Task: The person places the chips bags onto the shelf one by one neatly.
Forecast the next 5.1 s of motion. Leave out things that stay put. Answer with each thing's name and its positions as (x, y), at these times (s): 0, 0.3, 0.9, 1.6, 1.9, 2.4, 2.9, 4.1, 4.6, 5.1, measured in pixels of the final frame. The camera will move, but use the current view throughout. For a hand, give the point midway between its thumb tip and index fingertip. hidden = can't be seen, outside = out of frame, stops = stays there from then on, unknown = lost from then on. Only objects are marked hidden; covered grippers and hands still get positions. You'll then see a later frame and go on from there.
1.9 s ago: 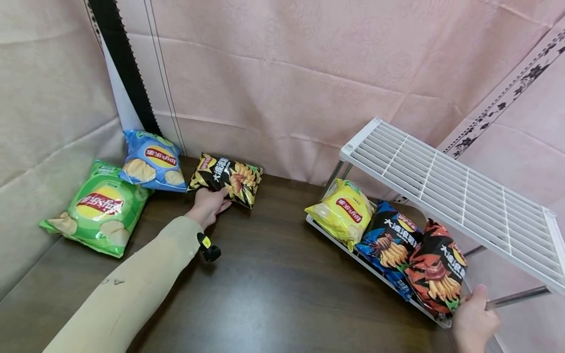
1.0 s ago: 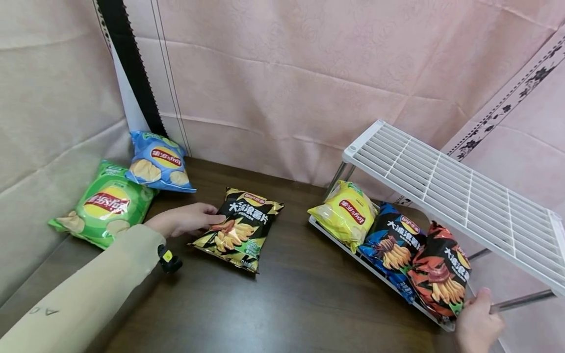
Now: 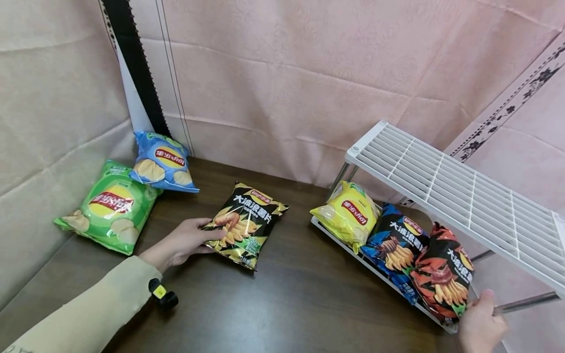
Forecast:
black and gold chips bag: (245, 225) (245, 210) (356, 137) (399, 139) (399, 141) (401, 141) (400, 141) (389, 139) stops
left hand: (222, 227) (221, 211) (311, 140) (370, 129) (366, 131) (366, 131) (348, 131) (153, 159) (150, 173) (146, 169)

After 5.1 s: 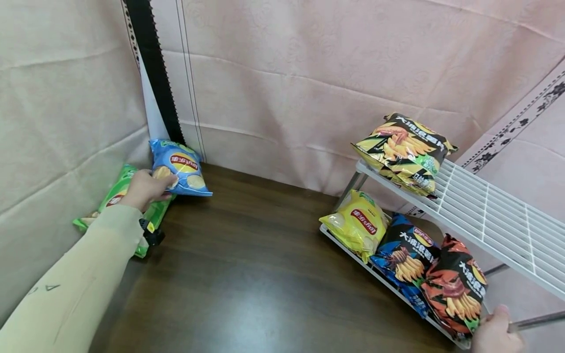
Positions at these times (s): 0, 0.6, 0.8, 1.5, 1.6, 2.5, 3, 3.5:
light blue Lay's chips bag: (178, 169) (187, 167) (206, 164) (260, 171) (271, 174) (436, 196) (477, 207) (480, 203)
left hand: (163, 174) (168, 171) (186, 170) (233, 184) (241, 188) (386, 209) (436, 208) (442, 204)

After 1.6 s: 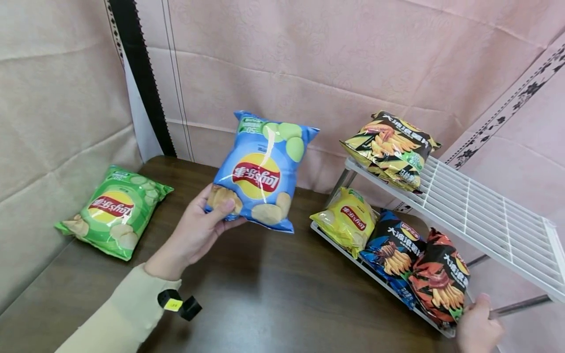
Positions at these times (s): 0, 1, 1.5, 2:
light blue Lay's chips bag: (261, 172) (422, 190) (460, 200) (462, 196)
left hand: (232, 187) (375, 205) (422, 203) (427, 199)

